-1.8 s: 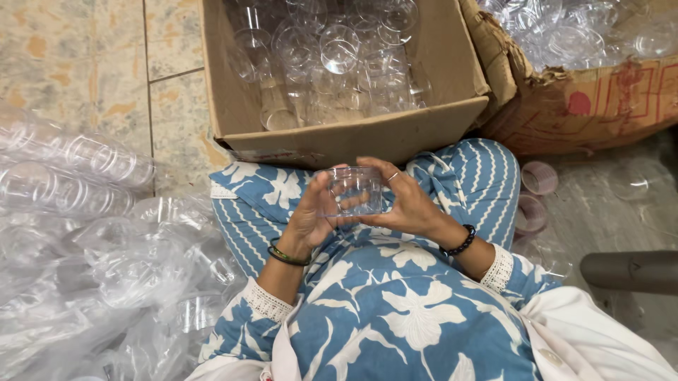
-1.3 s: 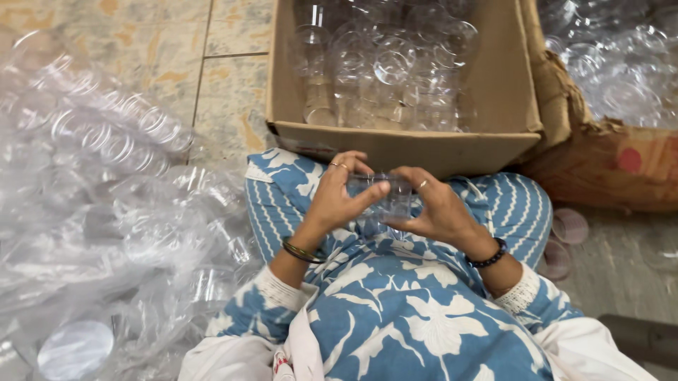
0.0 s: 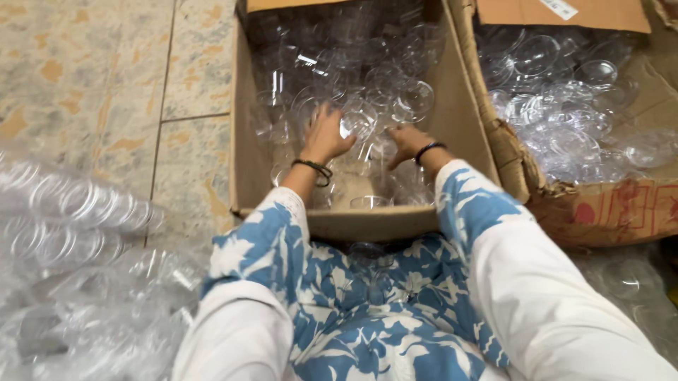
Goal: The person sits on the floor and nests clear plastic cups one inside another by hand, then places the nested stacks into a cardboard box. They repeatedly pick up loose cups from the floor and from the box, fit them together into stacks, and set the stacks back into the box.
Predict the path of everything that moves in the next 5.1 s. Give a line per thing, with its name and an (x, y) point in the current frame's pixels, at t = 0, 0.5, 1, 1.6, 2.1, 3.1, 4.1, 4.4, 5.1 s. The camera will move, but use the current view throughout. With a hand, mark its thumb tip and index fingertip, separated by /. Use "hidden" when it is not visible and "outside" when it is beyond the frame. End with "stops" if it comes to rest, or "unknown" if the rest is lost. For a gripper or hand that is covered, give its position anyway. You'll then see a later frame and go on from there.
clear plastic cup: (373, 148) (400, 136) (381, 234) (339, 262) (357, 263) (328, 242) (359, 267) (358, 278) (359, 283)
clear round plastic lid: hidden hidden hidden hidden hidden (392, 237) (388, 269) (385, 281) (384, 285)
left hand: (354, 139)/(341, 117) (352, 139)/(329, 115) (393, 275)/(347, 196) (356, 303)/(314, 231) (379, 297)/(330, 230) (290, 232)/(328, 217) (345, 258)/(346, 226) (340, 270)/(344, 233) (341, 280)/(344, 234)
right hand: (387, 166)/(386, 125) (406, 115)/(430, 96) (447, 257)/(457, 219) (434, 261)/(447, 255) (419, 236)/(405, 237) (419, 231)/(417, 208) (381, 313)/(386, 232) (382, 327)/(385, 242) (383, 330)/(390, 248)

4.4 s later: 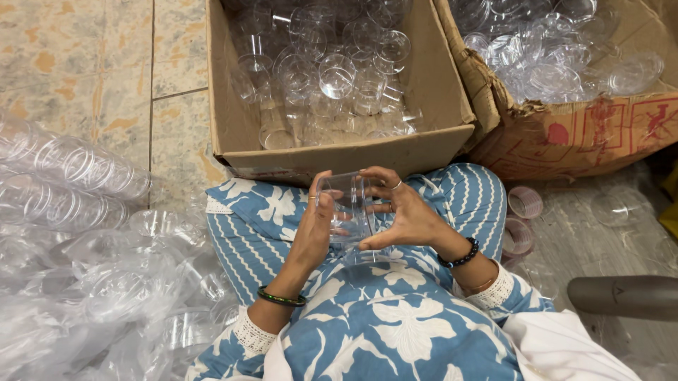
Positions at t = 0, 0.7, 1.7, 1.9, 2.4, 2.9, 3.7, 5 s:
clear plastic cup: (341, 207) (341, 209) (338, 210) (339, 206) (347, 206) (327, 189) (334, 192) (333, 217)
clear round plastic lid: (366, 207) (364, 209) (361, 208) (363, 204) (361, 203) (327, 175) (342, 180) (363, 186)
left hand: (321, 197)/(327, 173) (320, 201)/(326, 171) (318, 201)/(323, 175) (331, 202)/(321, 170) (363, 231)/(345, 171) (335, 192)/(314, 154) (338, 190)/(310, 162) (353, 239)/(328, 175)
right hand: (365, 248)/(364, 172) (366, 250)/(368, 176) (365, 251)/(359, 172) (366, 238)/(359, 166) (365, 232)/(356, 167) (348, 233)/(348, 170) (342, 222)/(352, 168) (381, 195)/(385, 174)

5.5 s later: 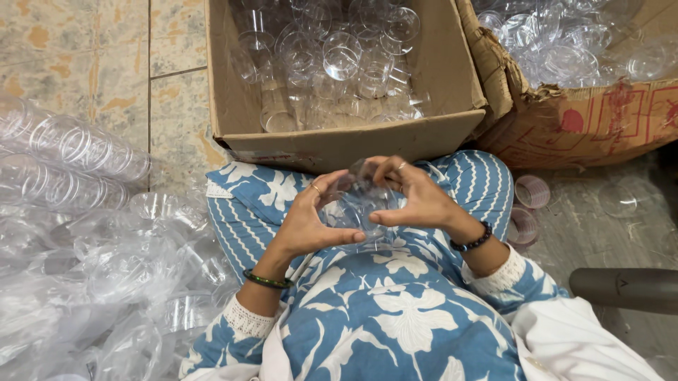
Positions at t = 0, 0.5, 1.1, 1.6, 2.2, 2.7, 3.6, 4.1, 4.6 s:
clear plastic cup: (342, 208) (347, 213) (357, 241) (358, 244) (353, 226) (332, 217) (47, 105) (12, 118) outside
clear round plastic lid: (375, 193) (370, 210) (370, 233) (371, 238) (363, 220) (355, 214) hidden hidden hidden
left hand: (361, 239)/(347, 172) (365, 249)/(354, 179) (380, 280)/(351, 203) (377, 277)/(355, 205) (366, 251)/(351, 197) (333, 201)/(326, 191) (103, 102)/(14, 86) (103, 153)/(14, 102) (193, 109)/(134, 79)
right hand: (376, 217)/(379, 182) (373, 247)/(369, 188) (378, 254)/(382, 220) (383, 259)/(369, 206) (379, 261)/(346, 197) (354, 244)/(351, 187) (366, 175)/(373, 125) (392, 176)/(404, 131) (371, 230)/(373, 193)

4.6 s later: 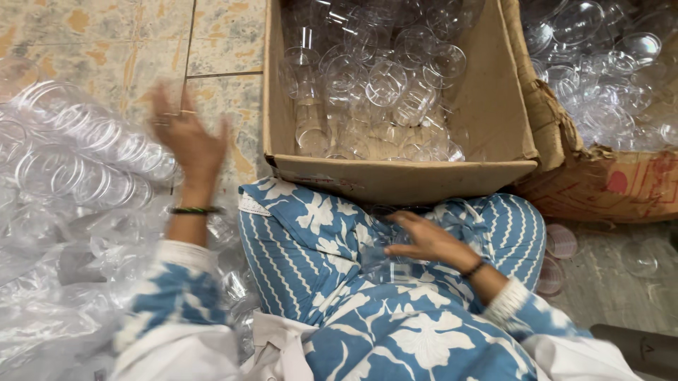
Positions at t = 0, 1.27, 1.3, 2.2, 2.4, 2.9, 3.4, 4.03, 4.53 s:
clear plastic cup: (386, 262) (384, 234) (378, 234) (396, 258) (395, 254) (396, 267) (395, 274) (378, 254) (373, 250)
clear round plastic lid: hidden (450, 203) (451, 203) (412, 249) (409, 250) (402, 260) (398, 265) (393, 249) (387, 244)
left hand: (231, 117)/(182, 84) (349, 224)/(359, 212) (339, 223)/(360, 207) (399, 293)/(394, 215) (395, 286)/(388, 211) (401, 301)/(402, 224) (398, 311)/(387, 229) (361, 235)/(350, 203) (362, 224)/(354, 214)
right hand: (387, 255)/(391, 218) (448, 216)/(473, 207) (446, 213)/(474, 204) (416, 279)/(415, 217) (414, 285)/(415, 217) (403, 292)/(401, 228) (398, 285)/(395, 236) (379, 274)/(391, 219) (375, 270)/(383, 219)

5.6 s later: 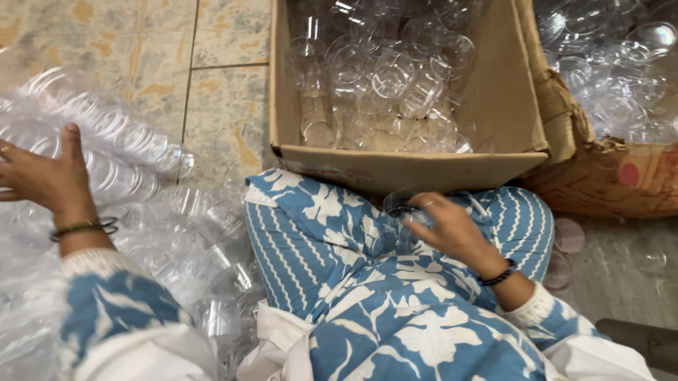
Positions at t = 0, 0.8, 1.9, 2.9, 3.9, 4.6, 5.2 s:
clear plastic cup: hidden (314, 120) (392, 208) (384, 205) (200, 167) (211, 165) (211, 165)
clear round plastic lid: (408, 210) (445, 172) (416, 205) (393, 198) hidden hidden hidden
clear plastic cup: hidden hidden hidden hidden hidden (430, 148) (426, 98)
clear round plastic lid: hidden hidden hidden hidden hidden (397, 214) (429, 218)
left hand: (81, 138)/outside (340, 131)/(286, 98) (353, 180)/(377, 165) (387, 223)/(355, 180) (200, 158)/(201, 166) (407, 157)/(436, 130) (423, 108)/(397, 101)
right hand: (409, 225)/(417, 201) (436, 179)/(441, 170) (409, 236)/(421, 182) (389, 238)/(405, 178) (391, 221)/(385, 212) (411, 225)/(418, 209) (445, 282)/(463, 237)

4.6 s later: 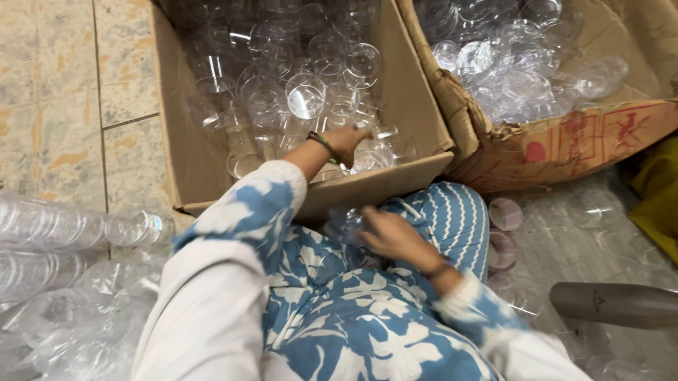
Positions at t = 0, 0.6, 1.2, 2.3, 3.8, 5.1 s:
clear plastic cup: (369, 153) (344, 111) (336, 240) (349, 273) (351, 314) (142, 218)
clear round plastic lid: (347, 228) (371, 229) (410, 233) (368, 269) (384, 310) hidden
left hand: (348, 167)/(370, 135) (342, 122)/(317, 120) (350, 285)/(306, 202) (361, 312)/(335, 236) (362, 356)/(346, 281) (111, 199)/(131, 201)
right hand: (363, 235)/(367, 218) (406, 285)/(414, 236) (406, 269)/(410, 194) (361, 303)/(348, 235) (380, 347)/(374, 282) (367, 231)/(379, 182)

